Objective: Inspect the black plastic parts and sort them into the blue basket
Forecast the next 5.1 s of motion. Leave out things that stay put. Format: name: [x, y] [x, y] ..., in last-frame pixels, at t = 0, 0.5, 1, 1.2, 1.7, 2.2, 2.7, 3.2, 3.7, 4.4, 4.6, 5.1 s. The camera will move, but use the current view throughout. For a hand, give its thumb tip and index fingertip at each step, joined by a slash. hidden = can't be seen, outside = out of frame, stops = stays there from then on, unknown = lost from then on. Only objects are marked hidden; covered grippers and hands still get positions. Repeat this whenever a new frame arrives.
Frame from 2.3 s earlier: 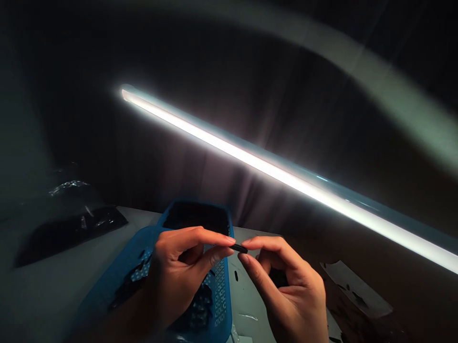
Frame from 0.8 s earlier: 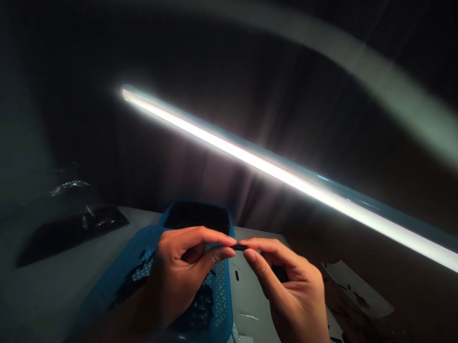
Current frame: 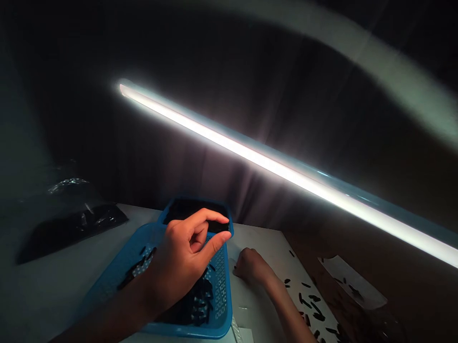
small black plastic part: hidden hidden [239, 250] [239, 251] [240, 257] [235, 250] [210, 265] hidden hidden hidden hidden hidden
handful of black plastic parts: [268, 261] [263, 258] [276, 265] [276, 269] [280, 275] [276, 274] [251, 264] [235, 258] [239, 263] [266, 264] [268, 264] [270, 265]
left hand: [226, 232]/[226, 225] [236, 254]/[243, 252] [231, 244]/[237, 245] [232, 247]/[236, 245] [236, 251]/[234, 254] [223, 224]/[232, 245] [213, 238]/[221, 239] [243, 258]/[235, 257] [234, 257]/[237, 268] [227, 236]/[225, 236] [227, 237]/[224, 235] [227, 239]/[230, 234]
right hand: [233, 266]/[240, 270] [232, 254]/[239, 261] [239, 255]/[238, 257] [241, 250]/[237, 259] [242, 254]/[239, 269] [239, 251]/[237, 272] [216, 259]/[210, 265] [236, 223]/[223, 240] [241, 224]/[223, 237] [236, 241]/[236, 241] [238, 241]/[235, 240] [240, 239]/[238, 245]

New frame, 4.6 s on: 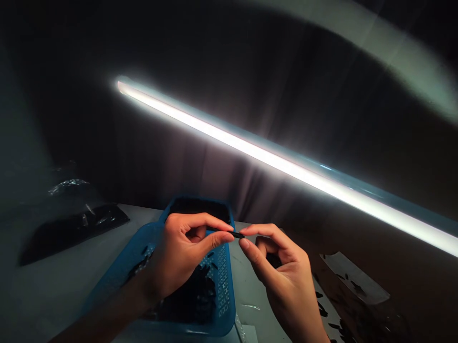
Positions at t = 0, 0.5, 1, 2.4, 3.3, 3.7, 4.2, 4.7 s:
handful of black plastic parts: [273, 259] [276, 260] [279, 260] [276, 253] [245, 263] [266, 257] [276, 261] [279, 264]
left hand: [231, 233]/[228, 232] [232, 235]/[234, 230] [230, 235]/[231, 230] [223, 221]/[220, 213] [236, 241]/[231, 241] [234, 232]/[229, 228] [235, 235]/[233, 234] [233, 235]/[232, 234]
right hand: [242, 237]/[239, 236] [245, 235]/[242, 241] [249, 235]/[244, 235] [249, 227]/[245, 227] [238, 225]/[228, 244] [238, 233]/[237, 235] [244, 236]/[244, 235] [245, 237]/[245, 238]

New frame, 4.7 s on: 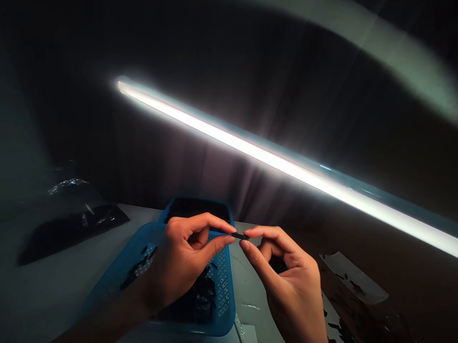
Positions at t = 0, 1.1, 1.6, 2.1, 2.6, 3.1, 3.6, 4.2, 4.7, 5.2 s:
handful of black plastic parts: [278, 264] [281, 266] [283, 269] [285, 266] [284, 266] [262, 255] [247, 269] [273, 262] [279, 265] [280, 266]
left hand: [232, 235]/[231, 234] [231, 237]/[232, 237] [233, 240]/[233, 240] [233, 241]/[233, 242] [232, 238]/[235, 233] [223, 219]/[218, 205] [238, 261]/[241, 266] [235, 239]/[232, 237] [235, 240]/[231, 235] [232, 236]/[231, 236]
right hand: [244, 237]/[244, 238] [244, 242]/[247, 242] [244, 247]/[251, 250] [246, 242]/[251, 245] [246, 241]/[248, 249] [259, 214]/[238, 227] [249, 224]/[223, 237] [243, 239]/[237, 239] [246, 242]/[242, 240] [246, 241]/[240, 242]

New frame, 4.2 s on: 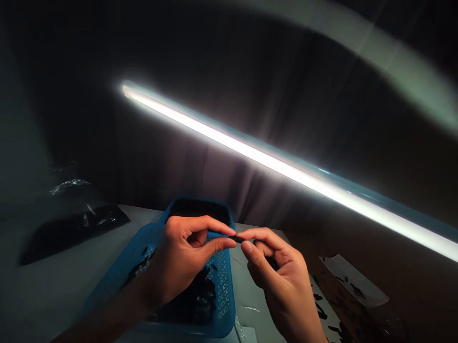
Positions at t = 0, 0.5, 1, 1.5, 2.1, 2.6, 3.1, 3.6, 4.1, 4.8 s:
small black plastic part: [238, 239] [240, 241] [241, 242] [232, 228] hidden hidden hidden hidden hidden hidden
handful of black plastic parts: [272, 263] [278, 266] [279, 267] [276, 262] [244, 270] [264, 256] [271, 261] [264, 265] [246, 273] [259, 265]
left hand: [235, 241]/[232, 238] [235, 241]/[231, 237] [232, 237]/[231, 238] [224, 222]/[221, 226] [234, 260]/[241, 270] [227, 227]/[223, 230] [229, 237]/[229, 230] [226, 225]/[221, 212] [242, 286]/[247, 288] [234, 234]/[229, 238]
right hand: [243, 240]/[237, 240] [245, 243]/[242, 242] [245, 242]/[240, 243] [248, 232]/[238, 242] [249, 224]/[221, 237] [236, 234]/[235, 233] [243, 237]/[239, 244] [254, 224]/[242, 237] [254, 224]/[221, 243] [234, 230]/[230, 248]

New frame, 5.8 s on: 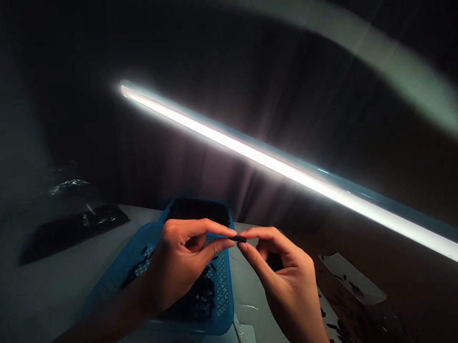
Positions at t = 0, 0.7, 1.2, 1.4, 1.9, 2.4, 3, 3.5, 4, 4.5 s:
handful of black plastic parts: [274, 261] [275, 260] [260, 260] [250, 271] [256, 263] [261, 255] [265, 253] [264, 254] stops
left hand: [231, 240]/[236, 234] [233, 240]/[231, 235] [235, 237]/[228, 219] [246, 274]/[252, 271] [233, 244]/[234, 247] [231, 229]/[226, 235] stops
right hand: [241, 241]/[237, 239] [242, 238]/[236, 237] [260, 218]/[232, 227] [259, 226]/[225, 230] [234, 231]/[226, 247] [235, 234]/[231, 240] [236, 233]/[232, 238] [234, 234]/[231, 244] [232, 238]/[228, 241] [233, 240]/[230, 247]

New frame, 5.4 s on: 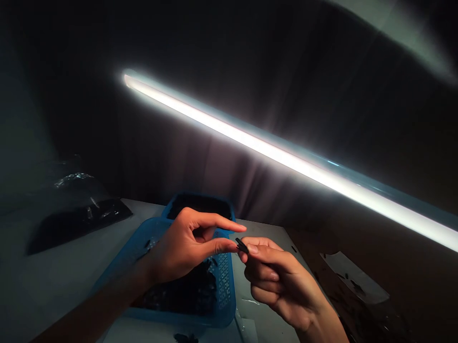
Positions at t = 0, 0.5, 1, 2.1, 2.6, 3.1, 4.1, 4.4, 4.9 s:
small black plastic part: [243, 246] [237, 231] [238, 229] [239, 231] [239, 233] [236, 236] hidden hidden hidden
handful of black plastic parts: hidden hidden [272, 252] hidden hidden [272, 255] [240, 264] [234, 262] hidden
left hand: [240, 243]/[241, 234] [236, 225]/[231, 233] [234, 223]/[232, 232] [236, 225]/[234, 227] [236, 226]/[234, 227] [236, 224]/[232, 235] [233, 256]/[238, 257] [231, 235]/[231, 240] [232, 221]/[229, 223]
right hand: [246, 244]/[245, 259] [239, 234]/[233, 248] [242, 230]/[240, 239] [242, 232]/[240, 246] [239, 234]/[242, 249] [238, 238]/[236, 249] [241, 226]/[229, 229] [233, 230]/[232, 233] [234, 227]/[229, 227]

